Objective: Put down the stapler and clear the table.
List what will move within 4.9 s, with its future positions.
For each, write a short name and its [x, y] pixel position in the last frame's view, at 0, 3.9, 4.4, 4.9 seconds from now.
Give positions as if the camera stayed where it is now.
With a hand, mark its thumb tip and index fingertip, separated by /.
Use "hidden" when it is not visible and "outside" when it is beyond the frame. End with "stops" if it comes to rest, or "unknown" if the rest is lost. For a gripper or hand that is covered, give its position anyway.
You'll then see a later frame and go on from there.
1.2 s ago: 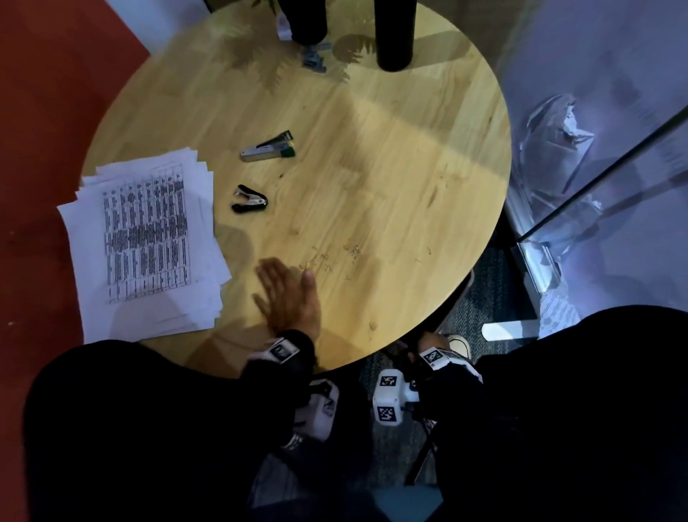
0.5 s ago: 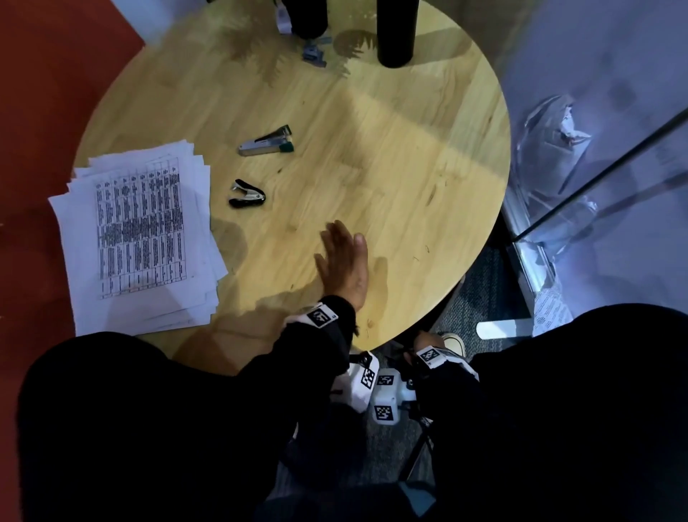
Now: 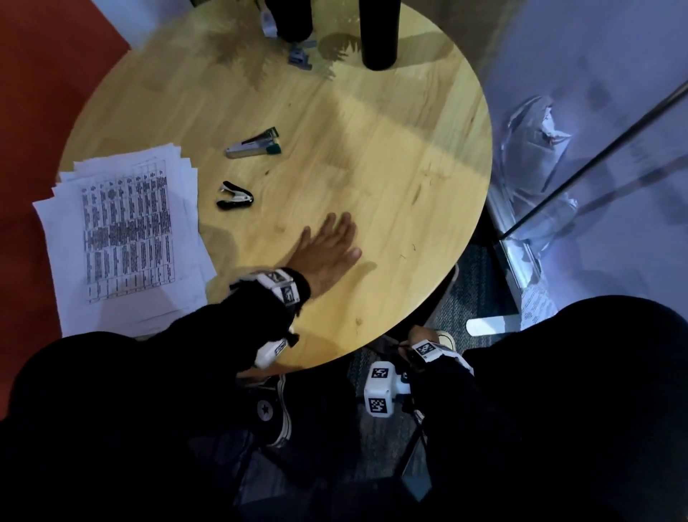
left hand: [359, 245]/[353, 220] [443, 335]/[422, 286] [400, 290]/[389, 250] [399, 291]/[388, 249]

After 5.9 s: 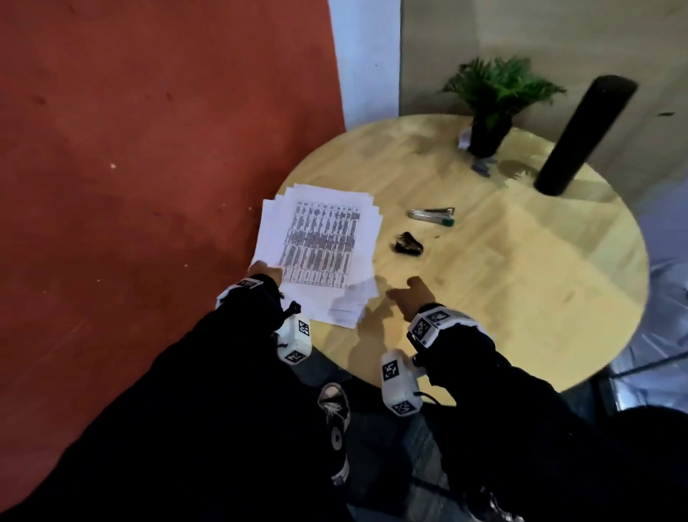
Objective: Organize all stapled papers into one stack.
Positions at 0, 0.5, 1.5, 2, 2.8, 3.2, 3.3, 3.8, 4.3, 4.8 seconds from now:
stack of printed papers: [319, 250] [318, 247] [323, 214] [468, 275] [455, 308] [520, 192] [487, 228] [480, 220] [478, 239] [468, 248]
left hand: [279, 266]/[265, 267] [281, 241]/[265, 256] [292, 228]/[281, 219] [421, 261]/[408, 261] [425, 293]/[402, 301] [437, 234]/[432, 230] [434, 261]/[421, 256] [418, 237]/[415, 205] [424, 238]/[422, 216] [410, 190]/[388, 183]
right hand: [386, 290]/[408, 282] [344, 299]/[361, 281] [355, 265]/[372, 260] [508, 283]/[513, 278] [495, 300]/[518, 300] [557, 249]/[563, 247] [522, 281]/[535, 279] [526, 259]/[541, 248] [521, 257]/[544, 266] [516, 247]/[536, 228]

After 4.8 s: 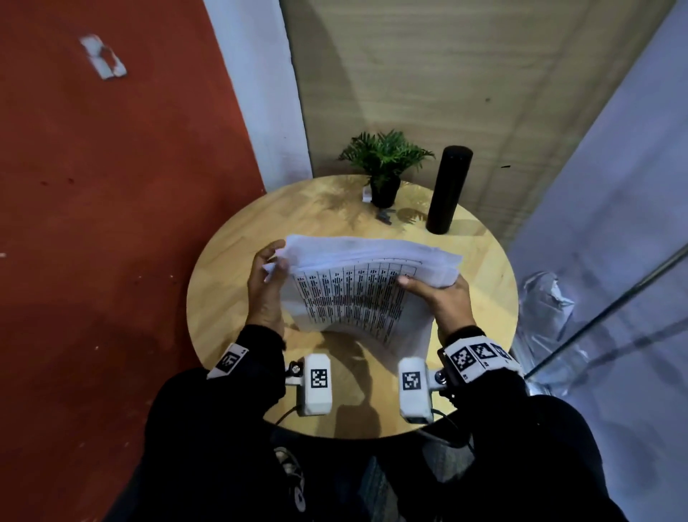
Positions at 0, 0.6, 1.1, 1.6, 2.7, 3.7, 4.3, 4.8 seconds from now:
stack of printed papers: [360, 291] [358, 289] [357, 290] [361, 287] [337, 298] [345, 298] [336, 298] [340, 299]
left hand: [294, 252]/[286, 245] [288, 227]/[269, 231] [326, 268]/[276, 240] [318, 272]/[309, 257] [279, 235]/[265, 242] [303, 280]/[296, 273] [267, 249]/[268, 269] [293, 277]/[268, 271]
right hand: [396, 284]/[411, 266] [426, 237]/[419, 250] [429, 216]/[416, 245] [400, 287]/[404, 282] [383, 275]/[403, 227] [398, 279]/[395, 241] [398, 280]/[394, 243] [400, 278]/[403, 234]

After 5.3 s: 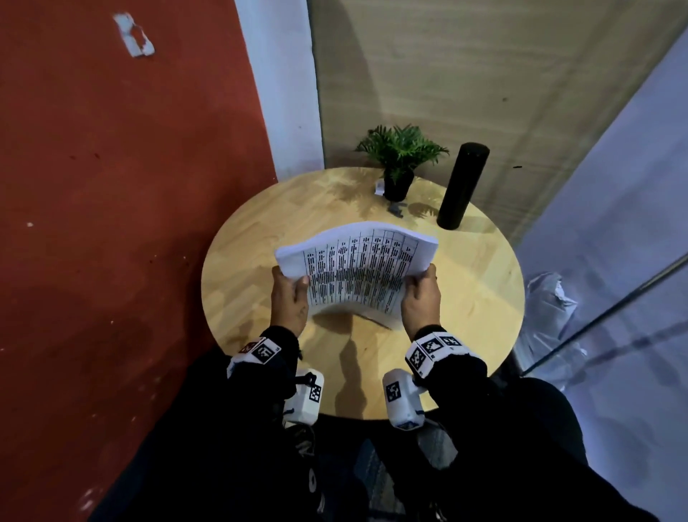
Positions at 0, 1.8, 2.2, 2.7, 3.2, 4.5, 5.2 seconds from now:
stack of printed papers: [357, 271] [309, 305] [335, 267] [373, 273] [374, 282] [396, 279] [388, 263]
grey and green stapler: hidden [367, 240] [403, 231] [441, 286] [480, 264] [319, 234] [299, 249]
left hand: [305, 276]/[289, 269] [277, 307]/[266, 316] [298, 269]/[289, 260] [325, 279]/[312, 275] [308, 256]/[305, 261] [297, 277]/[302, 274] [298, 279]/[305, 275]
right hand: [412, 281]/[412, 276] [367, 234]/[361, 241] [377, 248]/[394, 243] [424, 285]/[432, 277] [451, 254]/[455, 256] [288, 232]/[313, 230] [279, 243]/[306, 254]

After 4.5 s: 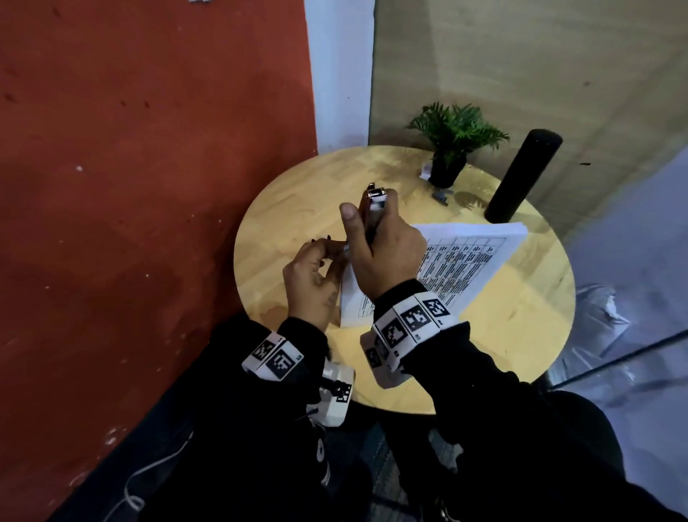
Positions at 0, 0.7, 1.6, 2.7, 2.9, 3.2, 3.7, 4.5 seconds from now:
stack of printed papers: [446, 269] [440, 250] [442, 240] [414, 275] [410, 276] [406, 267] [401, 293] [395, 291]
grey and green stapler: [374, 209] [347, 223] [360, 212] [496, 270] [486, 292] [490, 267] [461, 282] [407, 277]
left hand: [338, 254]/[345, 251] [341, 256]/[347, 252] [372, 264]/[376, 260] [357, 252]/[360, 236] [351, 289]/[355, 276] [351, 258]/[348, 254] [355, 286]/[348, 276] [364, 317]/[377, 293]
right hand: [343, 202]/[366, 204] [328, 214]/[354, 230] [340, 201]/[360, 217] [460, 279]/[471, 264] [457, 284]/[463, 283] [466, 271]/[476, 275] [451, 290]/[454, 291] [398, 283]/[410, 279]

